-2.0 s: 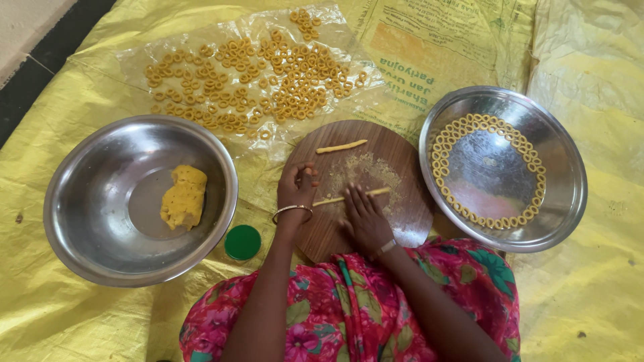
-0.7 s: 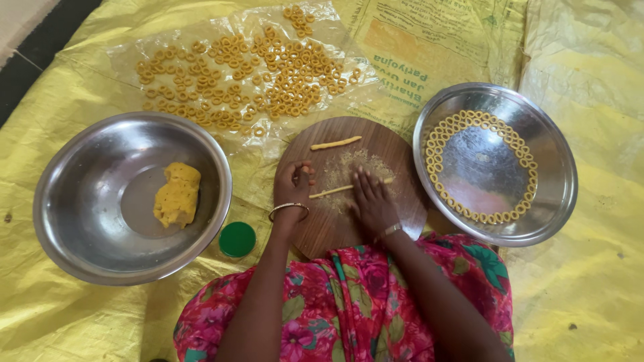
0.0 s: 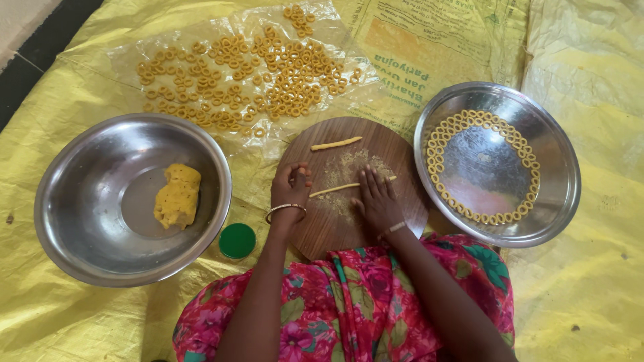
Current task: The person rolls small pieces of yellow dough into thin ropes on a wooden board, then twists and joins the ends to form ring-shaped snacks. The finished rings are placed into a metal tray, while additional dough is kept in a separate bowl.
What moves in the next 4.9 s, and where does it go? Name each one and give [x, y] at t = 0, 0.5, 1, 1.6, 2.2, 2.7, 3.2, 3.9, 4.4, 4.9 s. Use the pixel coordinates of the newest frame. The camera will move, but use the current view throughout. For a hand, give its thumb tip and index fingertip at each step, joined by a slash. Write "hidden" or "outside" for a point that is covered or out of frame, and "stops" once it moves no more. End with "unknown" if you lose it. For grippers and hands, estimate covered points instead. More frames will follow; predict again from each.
long thin dough rope: [352, 185] [354, 182] [358, 197] [368, 198] [364, 198] [361, 195] [338, 192] [338, 183] stops
left hand: [303, 169]/[306, 167] [303, 170]/[305, 167] [307, 169]/[309, 165] [330, 207]/[322, 184] [326, 201]/[324, 198] [323, 195]/[322, 191] [291, 199]/[295, 196] [295, 196]/[298, 186] [300, 190]/[301, 182] [305, 186]/[306, 177]
right hand: [355, 198]/[364, 171] [360, 194]/[369, 166] [374, 219]/[381, 192] [388, 216]/[386, 195] [400, 194]/[399, 190] [394, 196]/[393, 188] [359, 211]/[354, 189] [345, 195]/[357, 170] [347, 192]/[362, 169] [351, 189]/[366, 166]

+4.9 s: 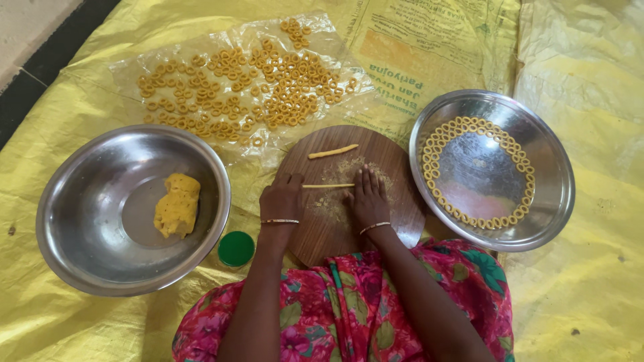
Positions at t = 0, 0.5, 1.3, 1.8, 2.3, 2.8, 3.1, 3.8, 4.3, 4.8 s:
long thin dough rope: [337, 186] [340, 186] [343, 189] [346, 187] [348, 186] [349, 187] [351, 192] [353, 189] [356, 188] [358, 197]
right hand: [348, 193]/[361, 170] [352, 197]/[366, 173] [364, 201]/[376, 178] [369, 195]/[384, 173] [372, 197]/[388, 175] [376, 195]/[394, 175] [381, 217]/[397, 197] [385, 205]/[405, 185] [390, 212]/[412, 190] [393, 220]/[418, 201]

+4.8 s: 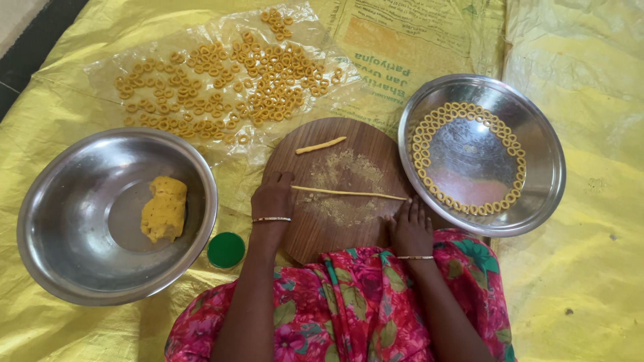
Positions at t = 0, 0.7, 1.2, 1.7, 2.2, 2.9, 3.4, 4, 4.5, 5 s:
long thin dough rope: [349, 193] [346, 196] [343, 194] [343, 195] [341, 167] [356, 164] [349, 167] [358, 162] stops
left hand: [293, 192]/[291, 179] [286, 190]/[289, 176] [282, 184]/[286, 175] [278, 183]/[279, 172] [287, 181]/[286, 172] [325, 188]/[331, 185] [335, 204]/[335, 203] [346, 190]/[347, 188] stops
right hand: [387, 215]/[411, 194] [402, 203]/[401, 192] [403, 198]/[405, 194] [407, 182]/[407, 178] [395, 140]/[386, 130] [341, 201]/[345, 192] [355, 217]/[354, 211] [360, 196]/[358, 191] stops

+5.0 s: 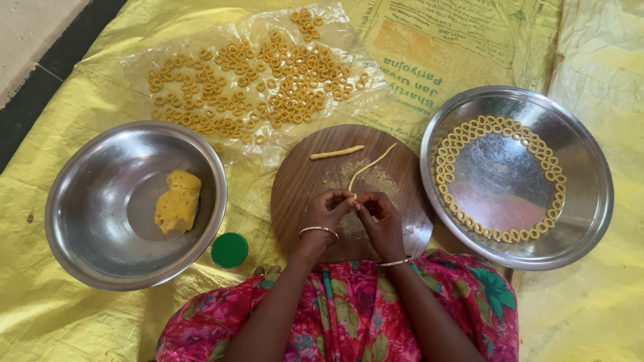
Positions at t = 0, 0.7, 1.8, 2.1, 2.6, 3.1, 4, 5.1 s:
long thin dough rope: [365, 168] [362, 171] [357, 174] [357, 174] [357, 174] [357, 174] [357, 174] [364, 183]
small dough ring: hidden hidden [351, 206] [352, 207] [356, 207] [354, 207] [345, 204] [323, 191]
left hand: [352, 200]/[352, 196] [347, 203]/[345, 194] [348, 199]/[349, 196] [350, 203]/[350, 200] [348, 198]/[350, 194] [354, 205]/[351, 192] [345, 203]/[340, 191] [339, 201]/[342, 203]
right hand: [356, 205]/[359, 201] [355, 211]/[355, 199] [359, 203]/[359, 197] [360, 203]/[360, 195] [365, 201]/[363, 191] [364, 201]/[361, 191] [361, 201]/[358, 196] [343, 230]/[343, 221]

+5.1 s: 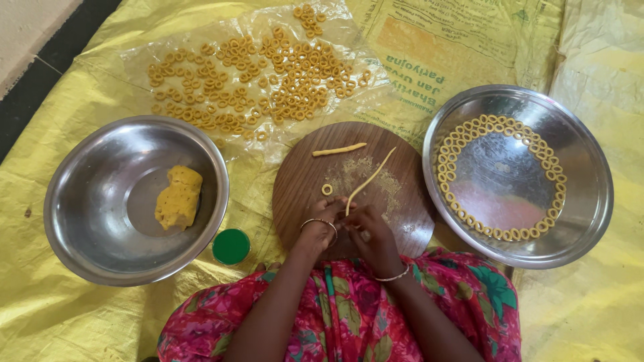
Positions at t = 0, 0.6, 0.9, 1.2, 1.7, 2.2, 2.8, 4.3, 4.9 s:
long thin dough rope: [369, 180] [378, 175] [382, 173] [385, 172] [382, 178] [382, 178] [382, 178] [381, 180] [363, 184]
small dough ring: hidden hidden hidden [358, 207] [356, 204] [349, 199] [358, 204] hidden [328, 188]
left hand: [344, 198]/[346, 200] [352, 197]/[354, 192] [356, 200]/[356, 197] [358, 203]/[358, 200] [346, 193]/[341, 193] [347, 191]/[346, 189] [353, 194]/[354, 194] [333, 189]/[331, 189] [350, 195]/[354, 194]
right hand: [348, 227]/[348, 218] [364, 203]/[364, 198] [362, 204]/[361, 200] [365, 203]/[362, 195] [360, 208]/[357, 199] [361, 203]/[360, 195] [367, 199]/[368, 192] [360, 207]/[360, 200] [369, 200]/[366, 198]

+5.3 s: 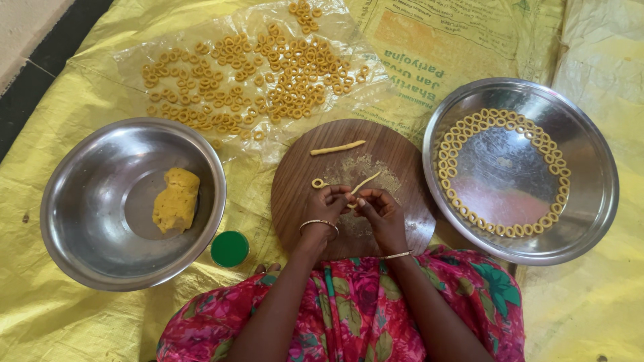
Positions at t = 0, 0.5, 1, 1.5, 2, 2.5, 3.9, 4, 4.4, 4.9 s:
long thin dough rope: [363, 182] [371, 182] [372, 182] [392, 177] [372, 174] [372, 174] [372, 174] [372, 174] [376, 174] [380, 175]
small dough ring: hidden hidden [356, 203] [337, 187] [350, 197] [355, 201] [343, 196] stops
left hand: [348, 194]/[349, 190] [353, 199]/[354, 195] [357, 199]/[356, 195] [337, 185]/[336, 180] [349, 193]/[347, 188] [351, 194]/[353, 193] [341, 189]/[343, 186] [339, 193]/[340, 192] [342, 197]/[342, 194] [345, 197]/[347, 193]
right hand: [361, 201]/[361, 194] [359, 203]/[358, 199] [361, 201]/[357, 190] [394, 185]/[394, 173] [361, 199]/[361, 189] [363, 198]/[363, 190] [373, 191]/[372, 184] [377, 192]/[374, 180] [363, 209]/[357, 195] [361, 211]/[357, 197]

